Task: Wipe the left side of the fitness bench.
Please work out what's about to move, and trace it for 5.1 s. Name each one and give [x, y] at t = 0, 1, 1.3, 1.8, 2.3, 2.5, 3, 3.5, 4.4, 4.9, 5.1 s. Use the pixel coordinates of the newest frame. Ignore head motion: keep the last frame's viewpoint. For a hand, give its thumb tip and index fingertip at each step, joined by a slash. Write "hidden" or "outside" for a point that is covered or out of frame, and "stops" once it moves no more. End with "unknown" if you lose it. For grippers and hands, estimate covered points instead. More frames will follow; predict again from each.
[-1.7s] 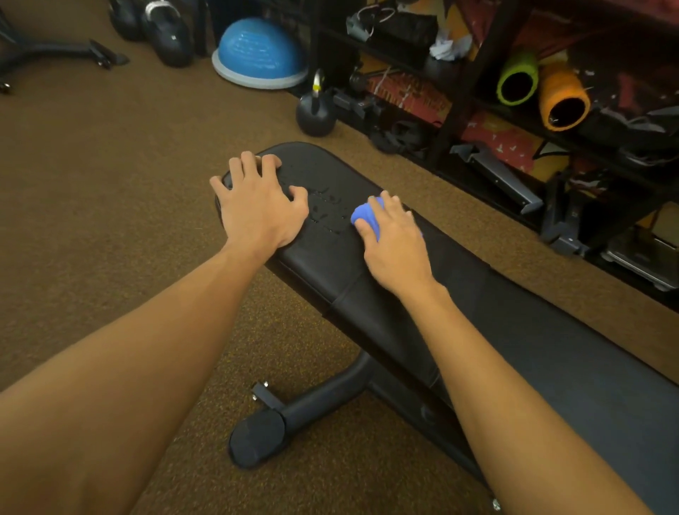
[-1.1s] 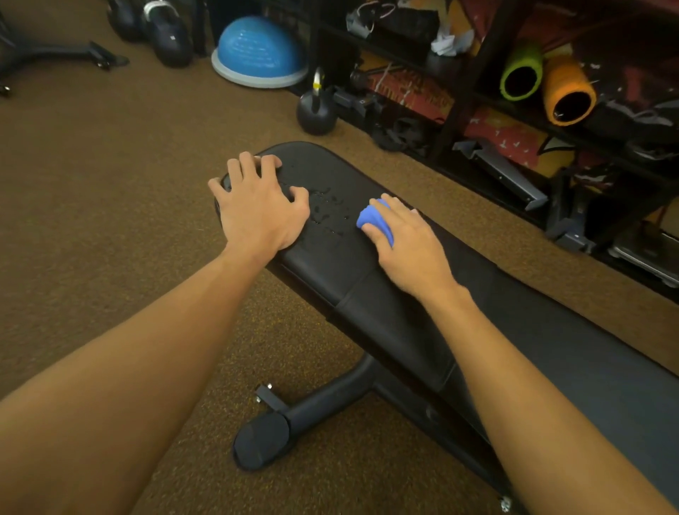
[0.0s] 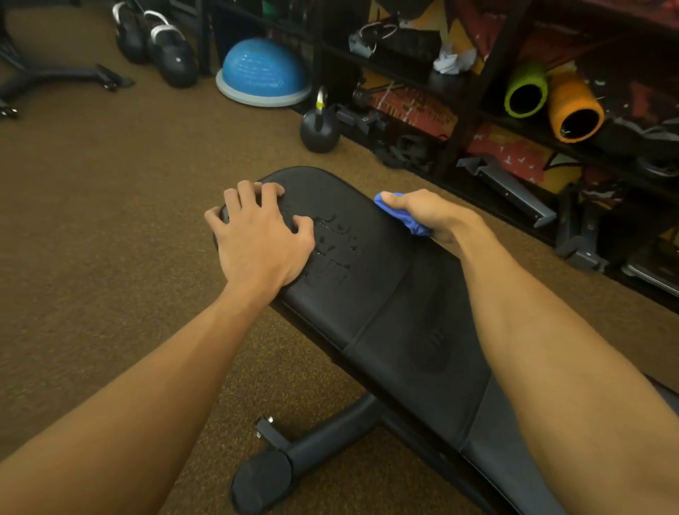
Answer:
blue folded towel: [403, 214] [357, 181] [349, 180] [399, 215] [369, 243] [372, 228] [347, 260] [362, 268] [371, 242] [361, 239] [363, 219]
left hand: [297, 215]/[275, 197] [297, 213]/[275, 195] [298, 212]/[277, 194] [297, 214]/[275, 196] [298, 215]/[277, 198] [297, 215]/[277, 198] [295, 215]/[267, 190] [298, 209]/[267, 186] [286, 207]/[262, 179] stops
right hand: [377, 195]/[372, 204] [347, 166]/[345, 183] [332, 158]/[335, 185] [389, 211]/[388, 211] [364, 250]/[365, 219] [362, 231]/[371, 205] [338, 269]/[335, 233] [359, 278]/[353, 239] [368, 253]/[370, 217] [359, 251]/[362, 214] [360, 224]/[371, 198]

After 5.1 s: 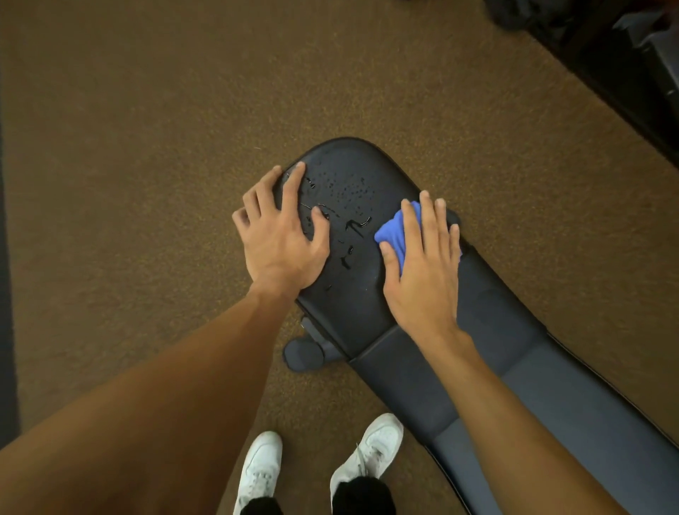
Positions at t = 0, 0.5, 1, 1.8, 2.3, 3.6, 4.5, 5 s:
blue folded towel: [399, 233] [382, 255] [397, 253] [393, 244] [396, 221] [359, 195] [349, 221] [369, 213]
left hand: [315, 209]/[294, 168] [312, 209]/[292, 169] [309, 210]/[291, 170] [305, 210]/[290, 171] [303, 201]/[284, 165] [288, 191]/[275, 166] stops
right hand: [393, 241]/[416, 203] [371, 265]/[385, 223] [391, 266]/[400, 223] [385, 256]/[400, 212] [388, 229]/[413, 190] [347, 202]/[363, 161] [344, 235]/[350, 190] [360, 224]/[379, 183]

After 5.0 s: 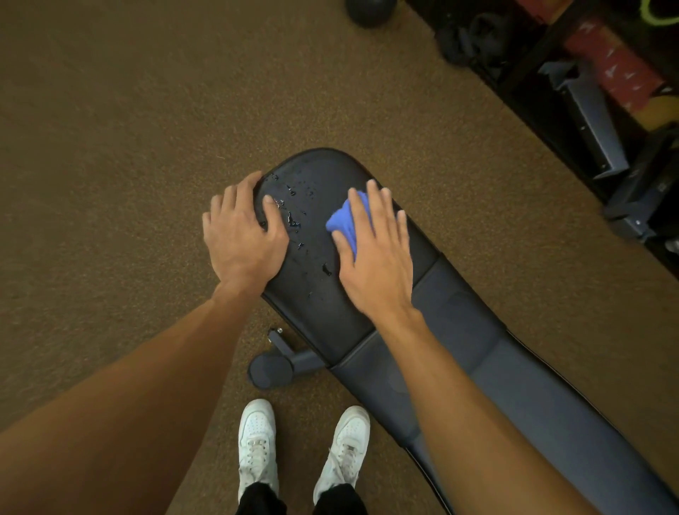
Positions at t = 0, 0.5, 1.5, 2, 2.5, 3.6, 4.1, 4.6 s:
blue folded towel: [350, 220] [340, 181] [297, 185] [311, 240] [337, 272] [328, 222] [306, 182] [286, 174]
left hand: [265, 198]/[254, 177] [261, 198]/[253, 176] [251, 201]/[252, 180] [252, 200]/[254, 181] [251, 204]/[248, 179] [226, 216]/[237, 200] [220, 228]/[229, 218] [211, 246]/[225, 229]
right hand: [342, 231]/[360, 191] [329, 184]/[352, 152] [283, 198]/[287, 158] [302, 253]/[303, 210] [332, 282]/[339, 238] [318, 231]/[335, 192] [295, 191]/[307, 155] [274, 184]/[286, 147]

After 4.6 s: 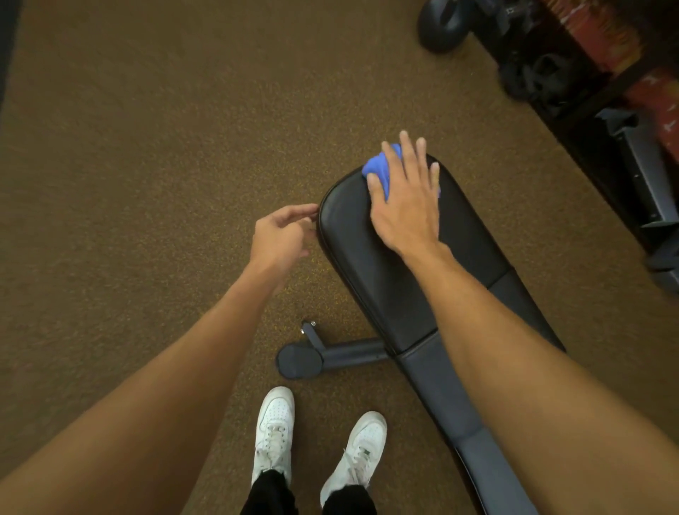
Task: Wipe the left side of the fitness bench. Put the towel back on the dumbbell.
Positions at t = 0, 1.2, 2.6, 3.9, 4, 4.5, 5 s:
blue folded towel: [384, 169] [356, 160] [364, 234] [393, 204] [397, 205] [329, 227] [346, 264]
left hand: [304, 224]/[320, 210] [305, 229]/[317, 219] [342, 217]/[342, 208] [432, 191]/[407, 156] [431, 194]/[406, 160] [324, 210]/[324, 231] [337, 249]/[331, 257]
right hand: [374, 176]/[387, 145] [335, 158]/[357, 167] [356, 259]/[384, 201] [477, 229]/[484, 211] stops

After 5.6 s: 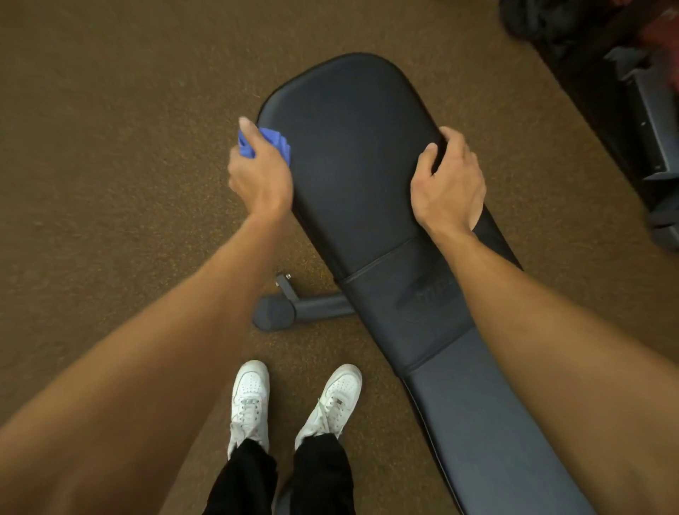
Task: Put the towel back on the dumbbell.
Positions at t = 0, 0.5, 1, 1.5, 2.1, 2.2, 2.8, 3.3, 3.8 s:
blue folded towel: [266, 147] [326, 189] [373, 202] [366, 208] [343, 247] [343, 256] [399, 426] outside outside
left hand: [244, 121]/[271, 143] [363, 181]/[340, 139] [407, 198]/[394, 147] [374, 193]/[349, 140] [321, 236]/[316, 218] [319, 247]/[315, 228] [376, 401]/[371, 384] outside outside
right hand: [436, 145]/[448, 127] [437, 143]/[450, 127] [436, 146]/[445, 133] [445, 182]/[439, 158] [366, 256]/[369, 263] [367, 269]/[369, 265] [433, 420]/[443, 422] outside outside

